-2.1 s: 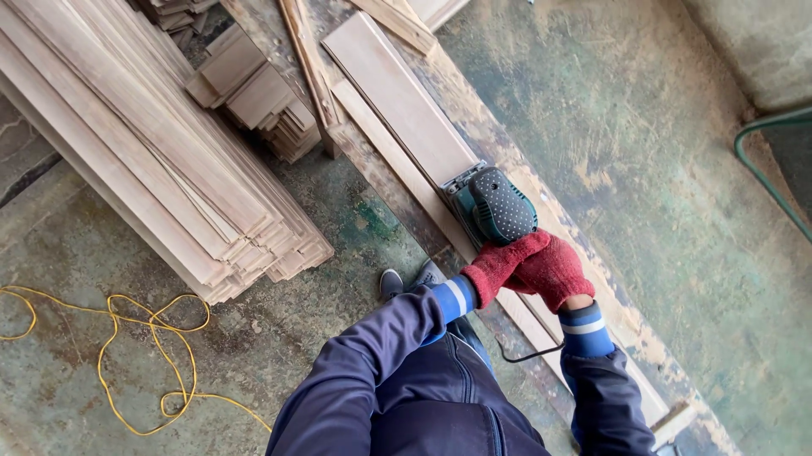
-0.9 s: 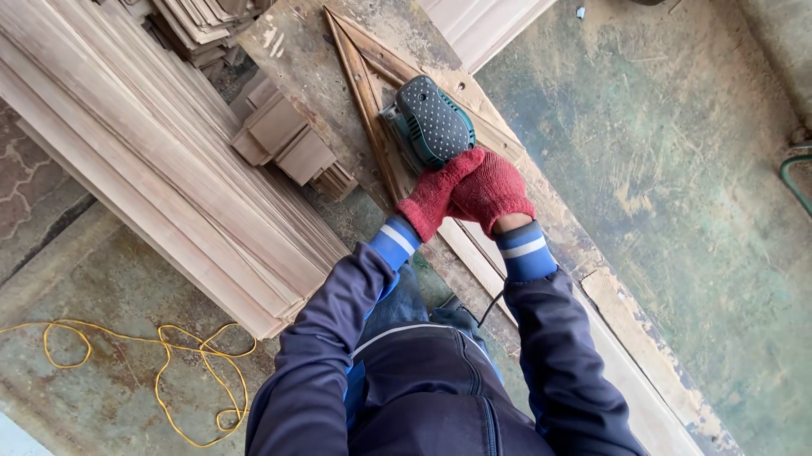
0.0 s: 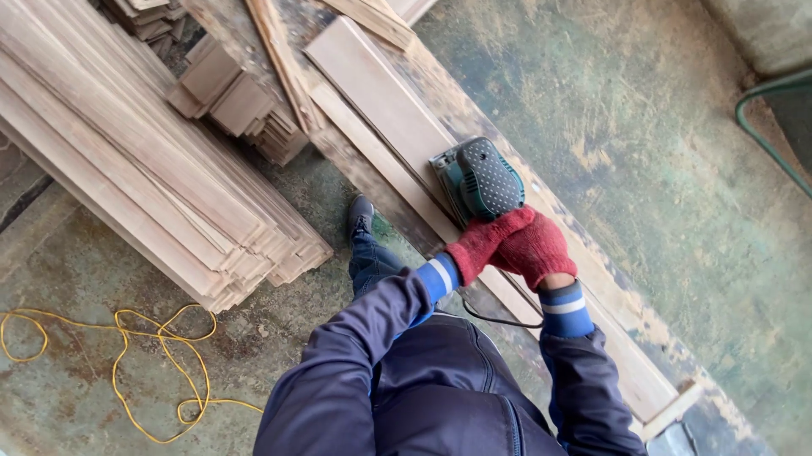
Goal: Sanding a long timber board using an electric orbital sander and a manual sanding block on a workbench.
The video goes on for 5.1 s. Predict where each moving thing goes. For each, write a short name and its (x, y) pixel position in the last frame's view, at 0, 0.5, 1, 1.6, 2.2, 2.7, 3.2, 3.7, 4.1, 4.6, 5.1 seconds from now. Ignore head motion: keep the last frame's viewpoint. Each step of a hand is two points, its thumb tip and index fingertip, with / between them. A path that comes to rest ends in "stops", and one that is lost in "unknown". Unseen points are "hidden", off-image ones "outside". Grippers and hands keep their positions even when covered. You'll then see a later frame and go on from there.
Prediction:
teal electric orbital sander: (480, 184) (571, 282) (560, 304) (475, 211) (560, 305) (651, 385) (697, 453) outside outside outside outside
blue-grey sanding block: hidden (659, 449) (659, 449) (659, 449) (659, 449) (659, 449) (659, 449) (659, 449) (659, 449) outside (649, 409)
left hand: (531, 205)/(511, 210) (655, 341)/(616, 337) (621, 349)/(604, 354) (532, 251)/(533, 258) (632, 366)/(613, 361) outside outside outside (555, 351)/(555, 344) (584, 348)/(578, 338) (501, 186)/(493, 147)
right hand: (490, 220)/(505, 214) (587, 344)/(598, 342) (586, 354)/(594, 339) (552, 277)/(544, 285) (629, 383)/(623, 383) outside outside outside outside outside (642, 405)/(653, 404)

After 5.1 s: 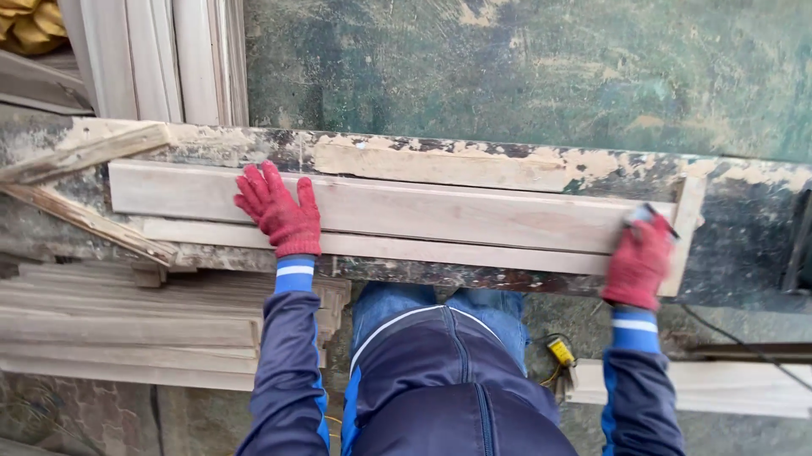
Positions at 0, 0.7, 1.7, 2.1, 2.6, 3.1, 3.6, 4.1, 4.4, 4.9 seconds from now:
blue-grey sanding block: (648, 220) (581, 191) (626, 200) (531, 221) (496, 224) (499, 204) (594, 237) (575, 249) (572, 249) (492, 228)
left hand: (311, 180)/(269, 163) (303, 176)/(268, 153) (288, 166)/(262, 140) (288, 166)/(260, 140) (294, 167)/(264, 142) (293, 168)/(264, 142) (293, 171)/(265, 146) (296, 171)/(267, 145) (298, 173)/(268, 148) (298, 177)/(268, 153)
right hand: (624, 230)/(631, 222) (525, 200)/(557, 176) (580, 208)/(607, 185) (494, 240)/(523, 206) (460, 253)/(482, 212) (464, 232)/(494, 194) (552, 246)/(594, 220) (536, 263)/(567, 233) (534, 261)/(568, 232) (459, 263)/(481, 221)

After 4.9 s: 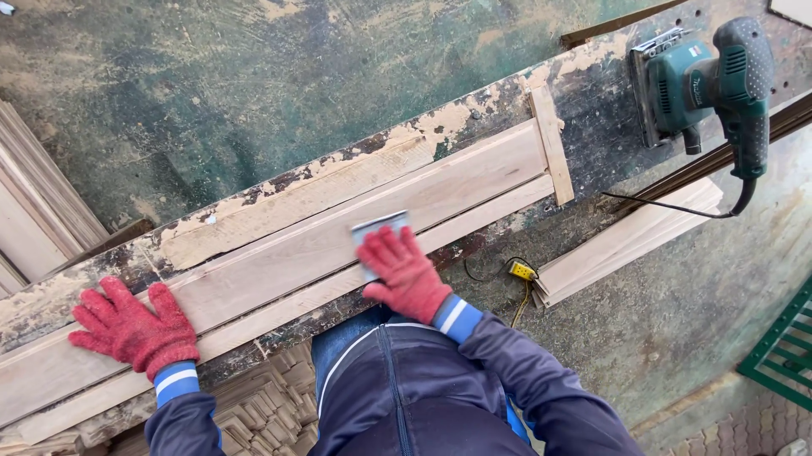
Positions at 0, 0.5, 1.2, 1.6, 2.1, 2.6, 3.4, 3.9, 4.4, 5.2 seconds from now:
blue-grey sanding block: (382, 238) (448, 170) (364, 219) (302, 293) (108, 383) outside outside outside outside outside
left hand: (160, 285)/(109, 279) (155, 286)/(103, 280) (161, 287)/(103, 282) (128, 335)/(66, 338) outside outside outside outside outside outside
right hand: (370, 284)/(368, 238) (411, 211)/(431, 169) (342, 273)/(344, 222) (300, 324)/(287, 301) (122, 405)/(96, 393) outside outside outside outside outside

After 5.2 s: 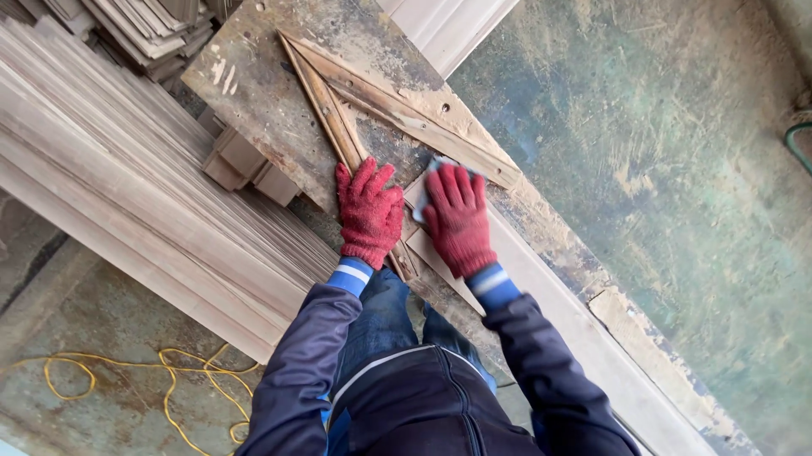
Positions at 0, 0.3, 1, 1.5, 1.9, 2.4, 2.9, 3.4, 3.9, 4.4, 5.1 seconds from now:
blue-grey sanding block: (445, 185) (443, 182) (431, 210) (555, 313) (457, 194) (578, 334) (472, 199) (529, 290) (544, 311) (649, 416) (660, 422)
left hand: (402, 194)/(402, 191) (402, 193)/(404, 191) (401, 191)/(403, 190) (404, 190)/(407, 186) (408, 185)/(410, 182) (413, 188)/(418, 185) (408, 184)/(413, 184) (406, 190)/(408, 190) (522, 251)/(523, 219) (567, 275)/(571, 241) (555, 268)/(568, 238)
right hand: (425, 206)/(428, 175) (418, 203)/(421, 172) (409, 231)/(403, 205) (527, 314)/(546, 288) (425, 208)/(439, 176) (543, 331)/(565, 310) (438, 216)/(451, 184) (497, 295)/(517, 271) (517, 314)/(540, 296) (625, 404)/(645, 397) (629, 414)/(655, 405)

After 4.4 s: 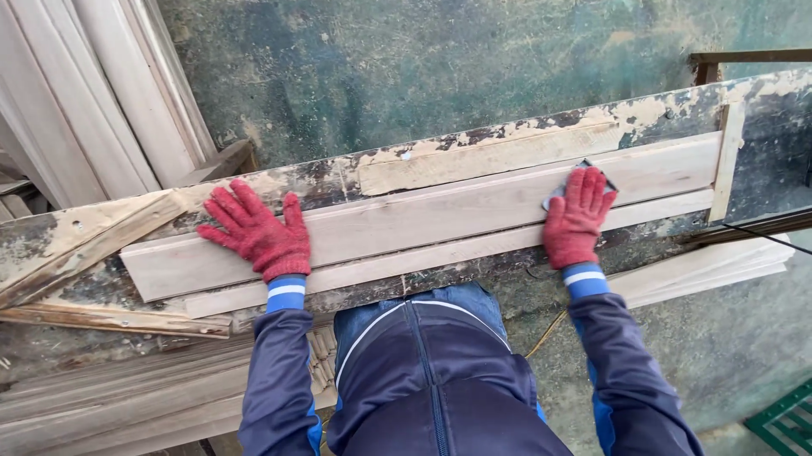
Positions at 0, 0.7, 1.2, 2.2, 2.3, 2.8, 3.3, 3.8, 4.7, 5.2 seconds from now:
blue-grey sanding block: (580, 186) (608, 174) (363, 226) (484, 211) (523, 206) (487, 195) (593, 174) (698, 155) (638, 176) (641, 182)
left hand: (297, 194)/(235, 180) (276, 204)/(217, 189) (276, 197)/(213, 183) (275, 195)/(214, 177) (277, 198)/(215, 179) (271, 195)/(221, 179) (468, 170)/(425, 143) (469, 166)/(434, 140) (473, 159)/(433, 137) (472, 159)/(427, 138)
right hand: (542, 202)/(562, 170) (570, 200)/(583, 166) (364, 265)/(339, 234) (452, 237)/(450, 206) (491, 226)/(499, 193) (469, 218)/(466, 187) (567, 200)/(572, 166) (657, 178)/(669, 146) (618, 202)/(607, 180) (625, 208)/(611, 189)

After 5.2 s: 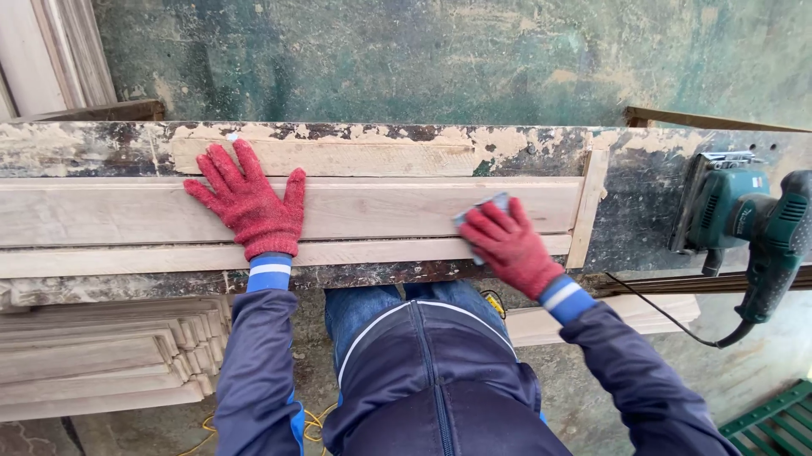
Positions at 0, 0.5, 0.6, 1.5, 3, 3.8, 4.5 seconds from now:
blue-grey sanding block: (486, 222) (472, 222) (488, 221) (444, 199) outside (33, 215) outside
long pale timber board: (307, 209) (307, 209) (307, 209) (307, 209) (307, 209) (316, 223) (193, 247)
left hand: (302, 168)/(238, 138) (300, 168)/(236, 138) (300, 167)/(235, 138) (298, 167)/(233, 136) outside outside outside
right hand: (467, 246)/(455, 225) (458, 250)/(444, 232) (473, 252)/(461, 232) (411, 223)/(419, 190) outside (19, 256)/(14, 218) outside

